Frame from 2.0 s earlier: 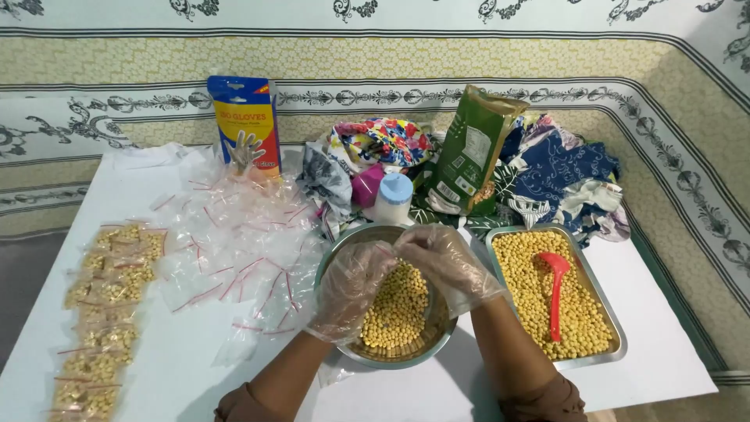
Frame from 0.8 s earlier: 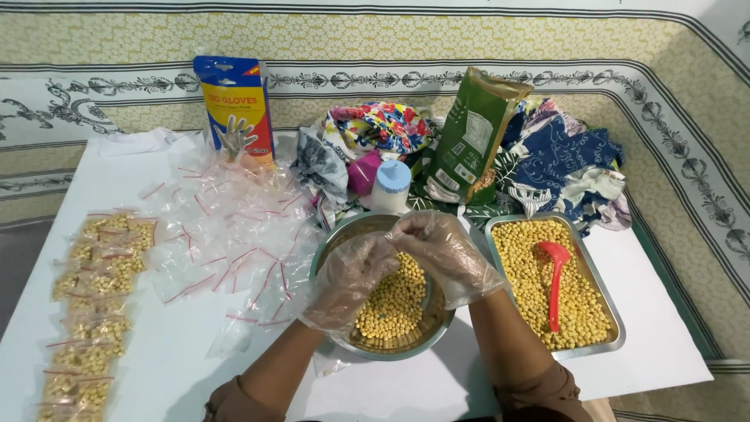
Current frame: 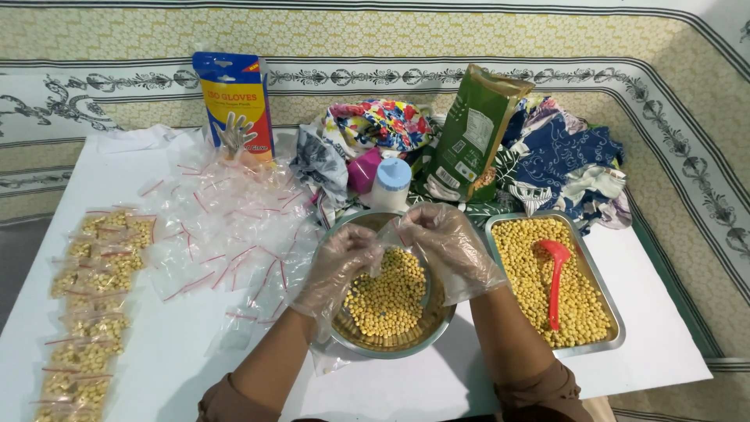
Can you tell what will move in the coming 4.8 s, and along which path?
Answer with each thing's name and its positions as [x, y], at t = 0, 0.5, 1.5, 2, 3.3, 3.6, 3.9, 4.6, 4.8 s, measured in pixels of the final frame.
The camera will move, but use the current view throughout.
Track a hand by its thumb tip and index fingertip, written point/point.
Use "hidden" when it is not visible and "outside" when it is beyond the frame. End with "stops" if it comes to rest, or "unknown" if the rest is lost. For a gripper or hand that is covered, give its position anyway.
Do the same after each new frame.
small clear zip bag: [386, 238] [383, 242] [387, 248] [388, 248] [372, 246] [375, 247] [382, 255] stops
left hand: [380, 247]/[373, 234] [399, 266]/[384, 220] [383, 259]/[383, 233] [382, 258]/[385, 236] [390, 248]/[375, 220] [394, 241]/[384, 226] [391, 258]/[391, 243] stops
right hand: [402, 227]/[400, 225] [391, 232]/[389, 235] [385, 248]/[391, 246] [379, 249]/[386, 247] [394, 285]/[401, 271] [404, 269]/[400, 264] [407, 250]/[404, 249] [405, 245]/[396, 243] [402, 240]/[400, 242]

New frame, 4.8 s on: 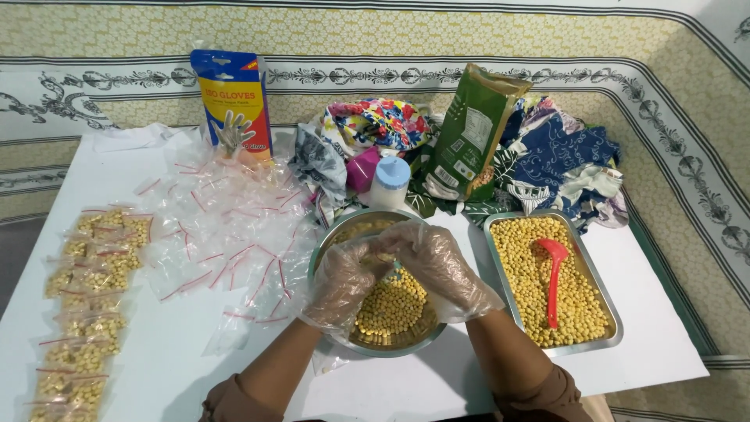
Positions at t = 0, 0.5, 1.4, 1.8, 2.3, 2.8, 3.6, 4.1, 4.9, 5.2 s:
small clear zip bag: [377, 258] [366, 247] [366, 248] [376, 255] [377, 257] [358, 240] [362, 242] [377, 252] stops
left hand: [388, 260]/[383, 243] [380, 241]/[372, 222] [385, 248]/[376, 226] [389, 259]/[392, 240] [391, 263]/[388, 246] [381, 236]/[362, 215] [381, 242]/[364, 216] [392, 255]/[391, 236] [394, 253]/[390, 238] [392, 257]/[386, 224]
right hand: [397, 240]/[394, 242] [401, 246]/[402, 250] [398, 253]/[391, 250] [395, 245]/[392, 244] [393, 245]/[389, 247] [384, 269]/[391, 261] [375, 277]/[380, 271] [396, 245]/[393, 247] [388, 252]/[380, 249] [381, 255]/[382, 250]

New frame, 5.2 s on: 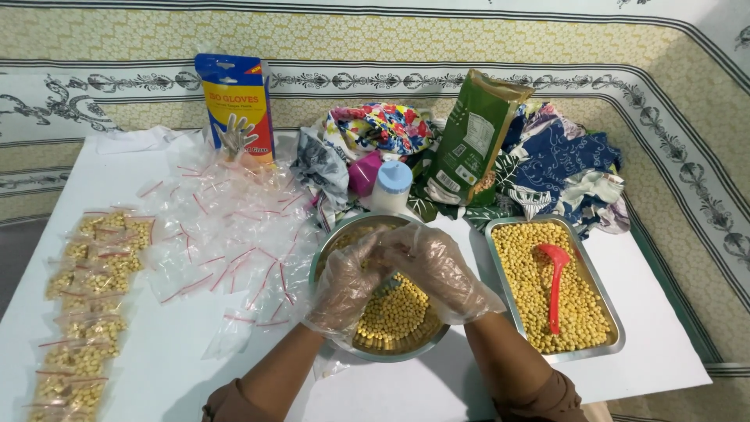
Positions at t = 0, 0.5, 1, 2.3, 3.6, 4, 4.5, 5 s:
small clear zip bag: [379, 258] [381, 262] [383, 260] [369, 256] [364, 247] [365, 248] [366, 248] [370, 254]
left hand: [392, 263]/[386, 230] [398, 275]/[397, 244] [399, 260]/[395, 237] [382, 259]/[384, 238] [390, 250]/[371, 222] [392, 252]/[373, 225] [392, 251]/[372, 225] [400, 259]/[392, 235]
right hand: [382, 260]/[382, 255] [392, 251]/[390, 250] [365, 245]/[365, 240] [368, 264]/[365, 265] [370, 284]/[372, 242] [372, 285]/[375, 257] [377, 275]/[383, 270] [388, 254]/[385, 250]

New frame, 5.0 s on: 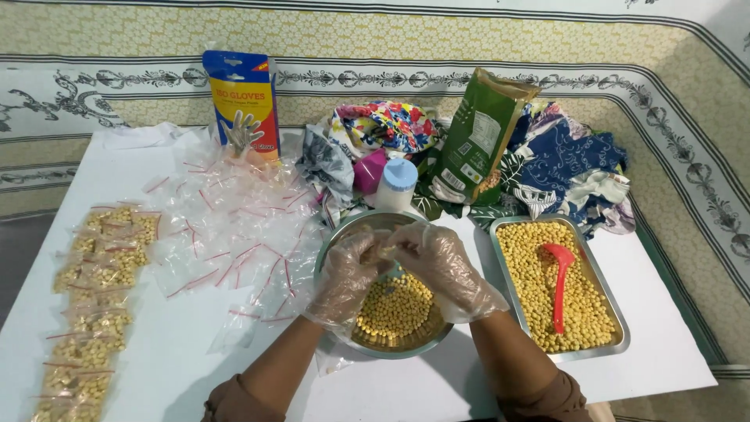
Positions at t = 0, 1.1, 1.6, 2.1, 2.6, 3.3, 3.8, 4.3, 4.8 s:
small clear zip bag: [374, 253] [356, 236] [360, 238] [366, 244] [377, 256] [379, 252] [360, 237] [361, 239] [366, 242]
left hand: [403, 258]/[396, 235] [382, 238]/[365, 216] [385, 242]/[367, 218] [386, 248]/[374, 221] [409, 260]/[402, 250] [398, 257]/[394, 239] [383, 244]/[368, 221] [386, 245]/[370, 219] [390, 250]/[377, 223]
right hand: [392, 253]/[388, 249] [374, 295]/[369, 278] [364, 301]/[376, 291] [396, 263]/[397, 259] [388, 253]/[381, 247] [398, 238]/[390, 235] [385, 285]/[377, 273] [380, 289]/[377, 287] [393, 266]/[386, 260]

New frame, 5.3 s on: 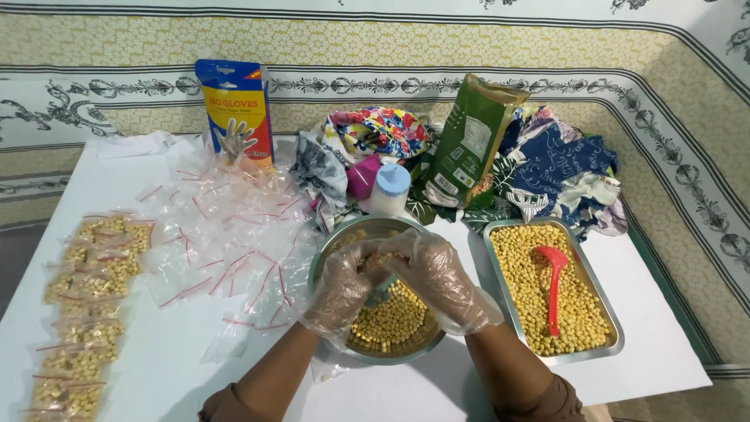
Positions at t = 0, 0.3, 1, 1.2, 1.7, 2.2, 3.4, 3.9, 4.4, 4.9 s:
small clear zip bag: [373, 263] [372, 263] [375, 262] [376, 258] [379, 256] [382, 256] [359, 265] [215, 282] outside [35, 315]
left hand: [399, 266]/[391, 244] [399, 265]/[393, 245] [392, 280]/[398, 247] [388, 262]/[387, 244] [395, 253]/[392, 241] [383, 247]/[385, 247] [366, 246]/[357, 244] [219, 257]/[224, 259] [0, 310]/outside [36, 312]/[29, 309]
right hand: [382, 256]/[370, 246] [386, 255]/[375, 248] [378, 230]/[371, 241] [384, 255]/[390, 253] [392, 260]/[391, 257] [386, 252]/[386, 244] [360, 254]/[362, 252] [224, 263]/[228, 261] [28, 278]/[31, 278] [46, 285]/[49, 291]

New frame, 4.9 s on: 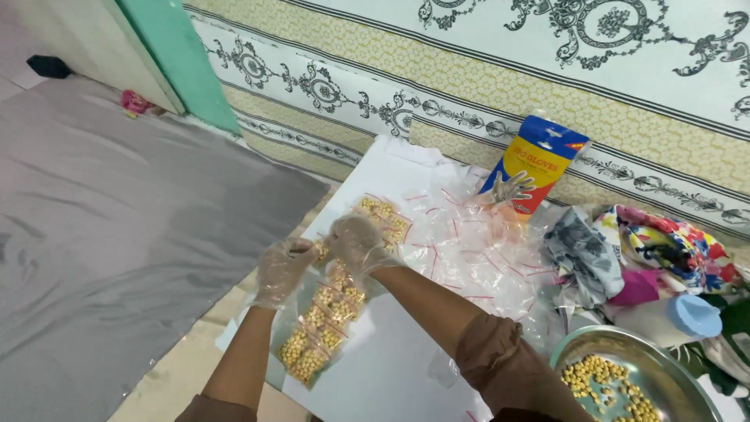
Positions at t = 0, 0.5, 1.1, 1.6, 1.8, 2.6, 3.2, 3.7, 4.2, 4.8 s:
small clear zip bag: hidden hidden hidden [424, 268] [438, 266] [521, 291] [694, 377] [701, 385] [710, 389] [654, 379]
left hand: [318, 248]/[311, 242] [314, 245]/[308, 234] [389, 278]/[381, 269] [412, 272]/[405, 261] [439, 293]/[434, 261] [544, 324]/[507, 262] outside/[713, 364] outside/[741, 375] [683, 401]/[716, 376] [679, 420]/[696, 380]
right hand: [331, 232]/[328, 237] [344, 248]/[353, 246] [415, 267]/[411, 278] [427, 272]/[430, 270] [442, 261]/[443, 256] [535, 290]/[532, 277] [674, 382]/[682, 362] [667, 373]/[671, 363] [730, 405]/[723, 385] [656, 379]/[660, 361]

